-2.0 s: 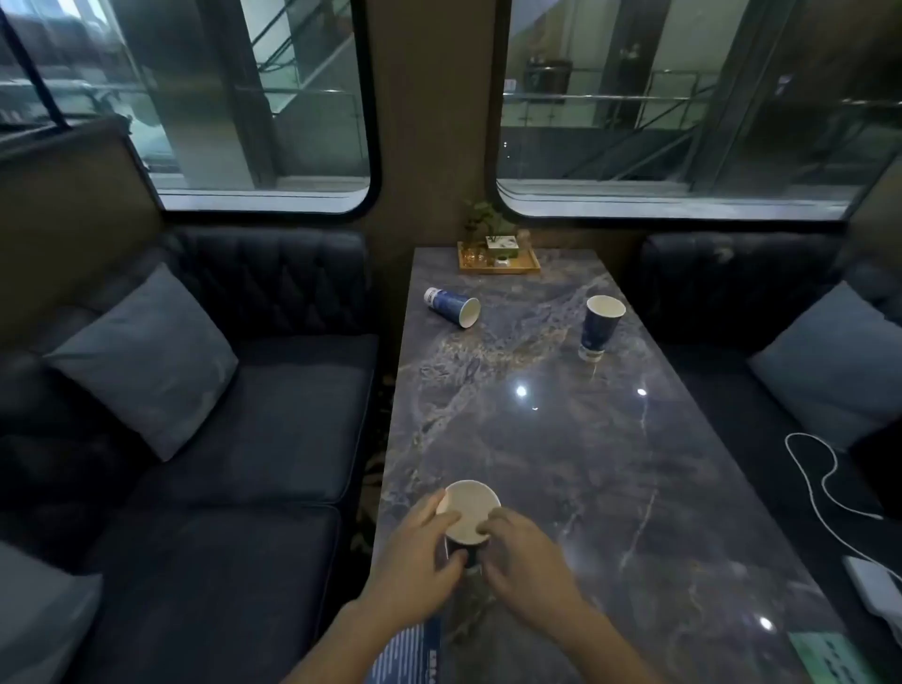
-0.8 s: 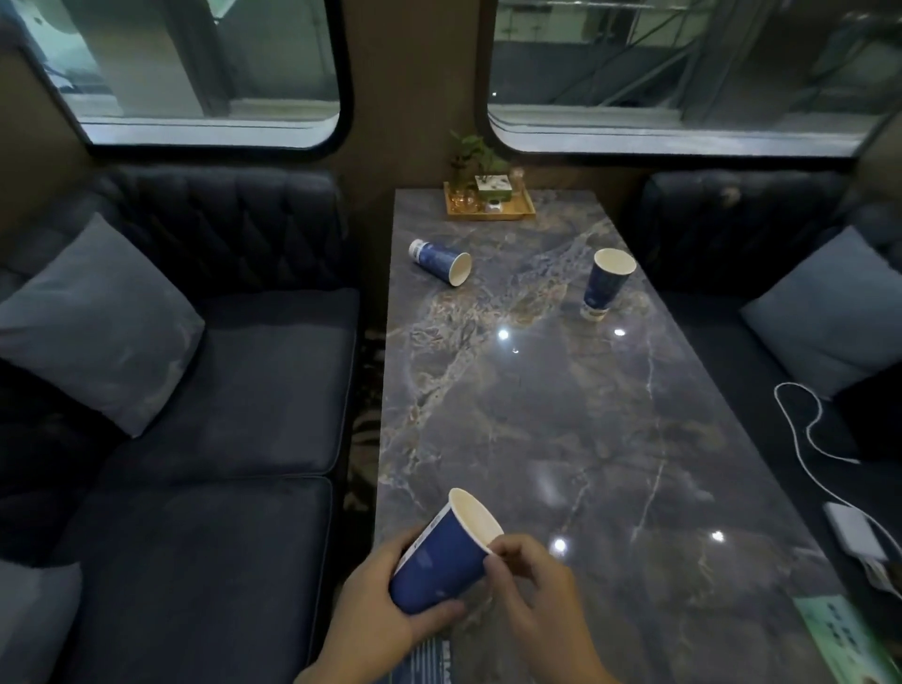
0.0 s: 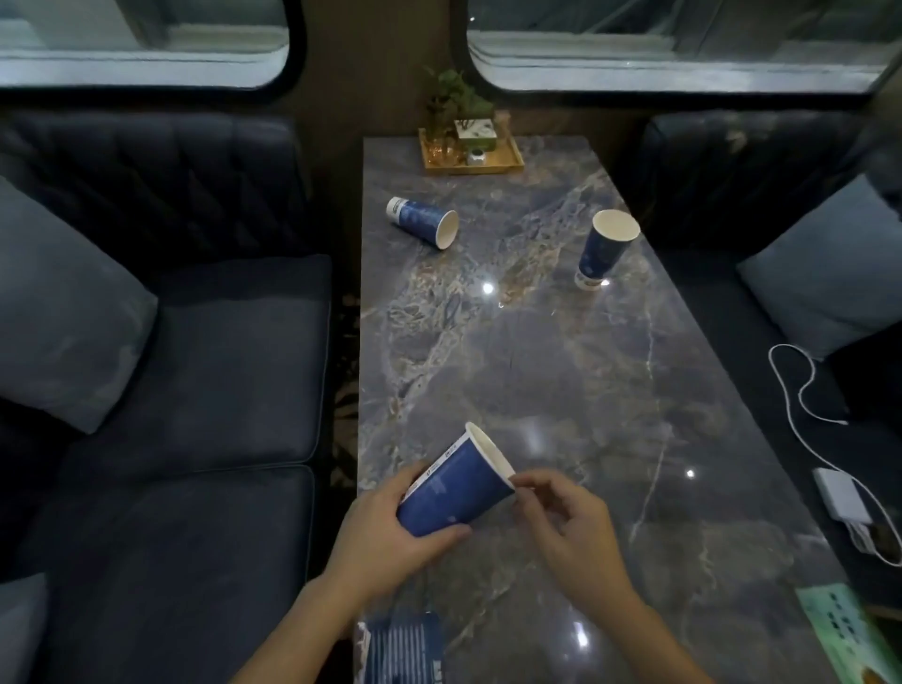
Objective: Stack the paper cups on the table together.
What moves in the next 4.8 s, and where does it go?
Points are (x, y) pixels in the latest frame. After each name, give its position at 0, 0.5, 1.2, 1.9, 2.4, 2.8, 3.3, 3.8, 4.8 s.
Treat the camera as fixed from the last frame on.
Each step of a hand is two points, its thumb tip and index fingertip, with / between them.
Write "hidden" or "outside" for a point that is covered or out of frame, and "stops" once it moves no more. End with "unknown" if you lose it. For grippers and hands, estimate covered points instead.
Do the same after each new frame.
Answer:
blue paper cup: (452, 485) (489, 382) (541, 307) (522, 325) (494, 406) (521, 491) (528, 505) (567, 511) (647, 560)
blue paper cup: (605, 248) (605, 248) (603, 244) (594, 254) (612, 285) (626, 396) (624, 430) (602, 461) (669, 499)
left hand: (470, 531)/(444, 464) (499, 417)/(481, 379) (547, 334)/(535, 301) (536, 352)/(513, 328) (510, 451)/(494, 404) (547, 549)/(510, 466) (548, 571)/(517, 466) (598, 586)/(552, 471) (695, 652)/(638, 521)
right hand: (521, 496)/(510, 487) (573, 374)/(568, 366) (601, 253)/(609, 235) (622, 249)/(618, 245) (702, 296)/(709, 280) (748, 434)/(756, 425) (737, 478)/(749, 462) (694, 498)/(676, 481) (765, 571)/(728, 583)

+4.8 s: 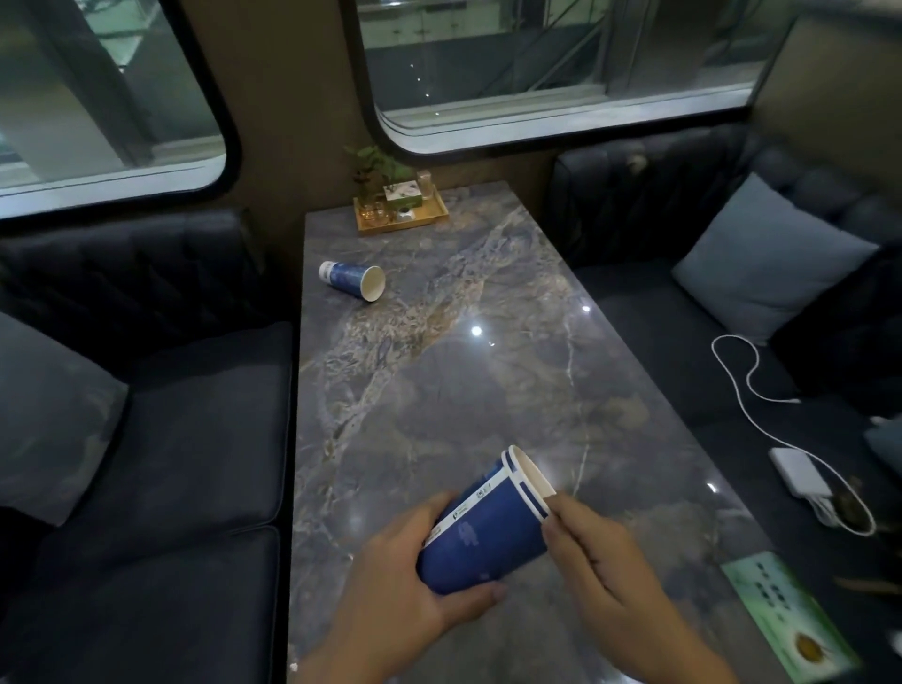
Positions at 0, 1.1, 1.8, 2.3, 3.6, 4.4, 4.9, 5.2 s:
blue paper cup: (476, 533) (333, 535) (214, 443) (225, 383) (271, 363) (192, 407) (148, 446) (162, 480)
blue paper cup: (526, 482) (381, 494) (247, 406) (250, 351) (291, 340) (218, 371) (178, 404) (199, 437)
blue paper cup: (352, 279) (352, 279) (352, 279) (352, 279) (351, 280) (311, 289) (276, 338) (298, 406)
left hand: (510, 608)/(474, 501) (351, 600)/(343, 500) (215, 483)/(217, 429) (233, 413)/(223, 374) (284, 387)/(267, 348) (207, 436)/(191, 403) (166, 485)/(140, 441) (169, 525)/(161, 463)
right hand: (544, 518)/(538, 540) (363, 521)/(364, 534) (263, 434)/(261, 414) (295, 365)/(297, 351) (361, 278)/(362, 285) (325, 285)/(327, 294) (291, 351)/(284, 354) (324, 426)/(296, 418)

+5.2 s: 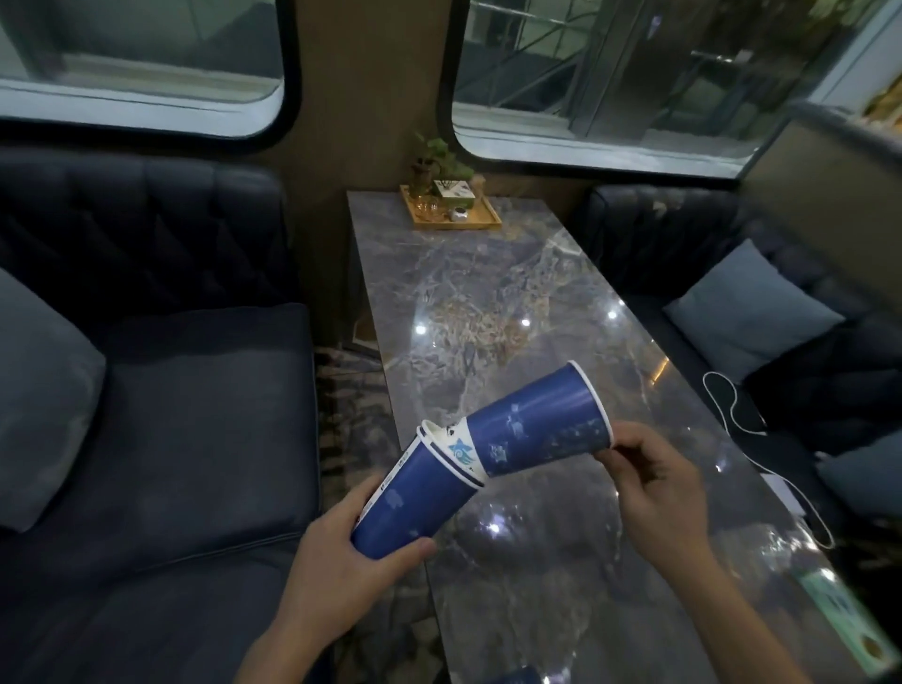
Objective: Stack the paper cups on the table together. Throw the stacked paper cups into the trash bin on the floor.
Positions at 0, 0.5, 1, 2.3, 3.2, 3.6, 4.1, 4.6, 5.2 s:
blue paper cup: (413, 501) (454, 533) (451, 533) outside outside outside outside outside outside
blue paper cup: (452, 454) (504, 500) (501, 497) outside outside outside outside outside outside
blue paper cup: (531, 424) (556, 484) (534, 485) outside outside outside outside outside outside
left hand: (434, 555)/(410, 481) (470, 597)/(451, 500) (468, 602)/(447, 505) outside/(587, 647) outside outside outside outside outside
right hand: (600, 452)/(593, 444) (615, 493)/(577, 484) (564, 518)/(555, 506) outside/(660, 612) outside outside outside outside outside

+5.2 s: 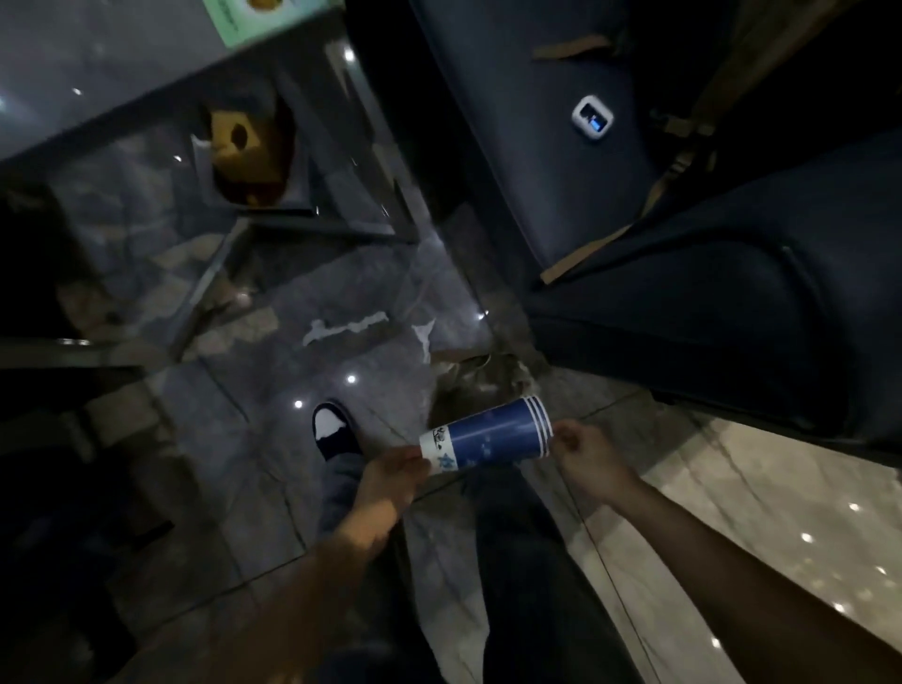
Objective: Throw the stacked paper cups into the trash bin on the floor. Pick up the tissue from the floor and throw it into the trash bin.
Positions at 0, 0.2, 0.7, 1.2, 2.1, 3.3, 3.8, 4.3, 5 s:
blue paper cup: (481, 437) (475, 416) (472, 395) (474, 387) hidden hidden hidden hidden hidden
blue paper cup: (537, 426) (522, 407) (509, 386) (498, 388) hidden hidden hidden hidden hidden
blue paper cup: (545, 424) (524, 401) (505, 380) (494, 383) hidden hidden hidden (394, 394) (394, 394)
crumpled white tissue: (323, 331) (323, 331) (323, 331) (323, 331) (323, 331) (323, 331) (303, 373) (313, 391) (317, 394)
crumpled white tissue: (368, 322) (368, 322) (368, 322) (368, 322) (368, 322) (372, 326) (354, 363) (362, 380) (370, 375)
left hand: (429, 467)/(433, 456) (432, 438)/(437, 436) (438, 413)/(437, 409) (421, 405)/(425, 401) (326, 392)/(323, 410) (327, 358)/(325, 339) (311, 389)/(310, 386) (309, 406)/(313, 401) (322, 410)/(318, 393)
right hand: (551, 445)/(538, 436) (536, 419)/(529, 420) (518, 393)/(515, 392) (507, 395)/(509, 394) (399, 377)/(402, 384) (364, 354)/(365, 336) (356, 382)/(357, 379) (364, 404)/(359, 390) (370, 395)/(366, 384)

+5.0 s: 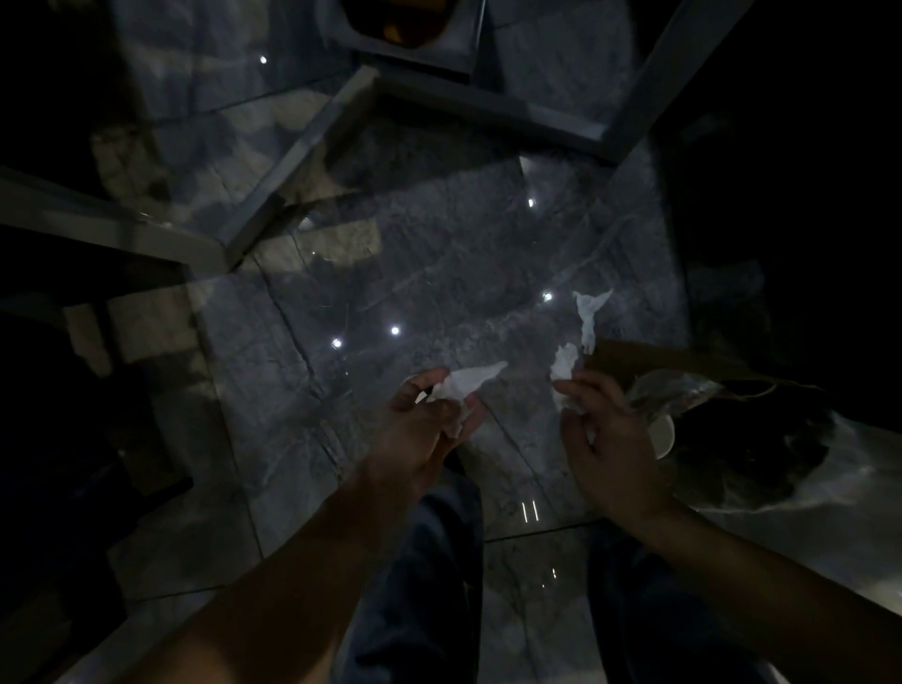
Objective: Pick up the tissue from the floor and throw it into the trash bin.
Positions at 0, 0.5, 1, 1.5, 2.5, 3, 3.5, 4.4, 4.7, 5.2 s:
crumpled white tissue: (462, 382) (444, 400) (461, 400) (477, 400) (501, 385) (506, 327) (506, 328) (649, 441) (714, 463) (713, 475)
crumpled white tissue: (564, 369) (579, 372) (571, 371) (505, 398) (500, 423) (501, 364) (502, 365) (646, 467) (690, 493) (701, 496)
twisted white tissue: (589, 315) (589, 315) (589, 315) (589, 315) (589, 315) (589, 315) (579, 317) (686, 451) (741, 483) (766, 475)
left hand: (462, 411)/(459, 377) (485, 394)/(461, 404) (469, 402)/(477, 388) (473, 335)/(511, 367) (488, 347)/(516, 370) (501, 290)/(531, 318) (500, 293)/(526, 319) (636, 403)/(660, 407) (680, 411)/(715, 440) (698, 454)/(711, 452)
right hand: (567, 410)/(554, 385) (584, 408)/(572, 388) (583, 400)/(564, 381) (545, 398)/(515, 381) (553, 353)/(554, 338) unknown

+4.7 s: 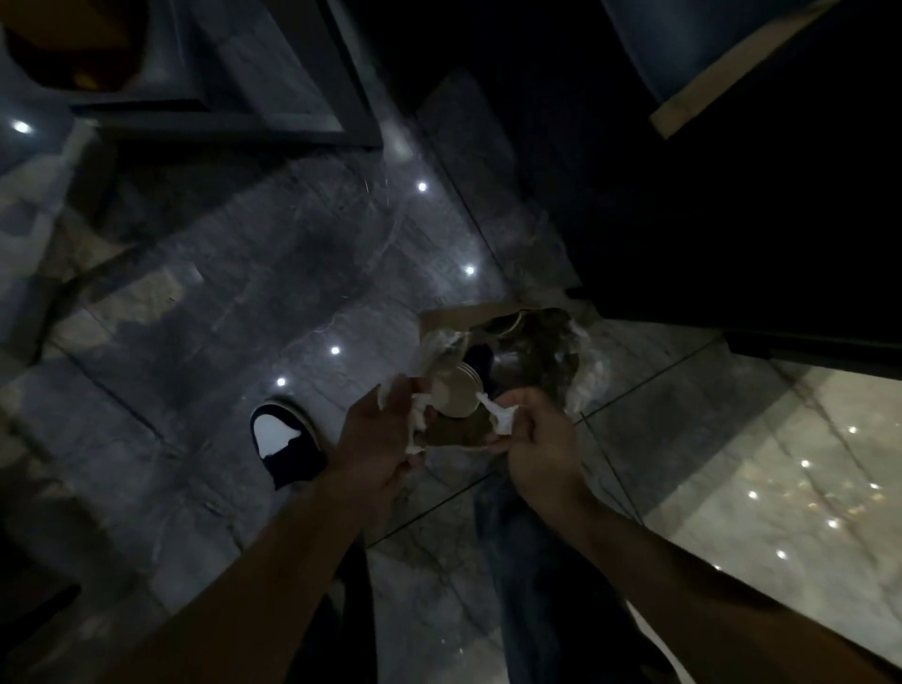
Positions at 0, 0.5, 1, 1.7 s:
crumpled white tissue: (417, 413) (443, 419) (447, 419) hidden
crumpled white tissue: (414, 446) (450, 440) (450, 440) hidden
twisted white tissue: (499, 413) (535, 398) (527, 401) hidden
left hand: (401, 373)/(433, 389) (450, 402)/(453, 398) (442, 400)/(463, 399) (448, 410)/(463, 405)
right hand: (510, 405)/(494, 407) (533, 388)/(520, 388) (518, 392)/(510, 393) (461, 404)/(459, 388)

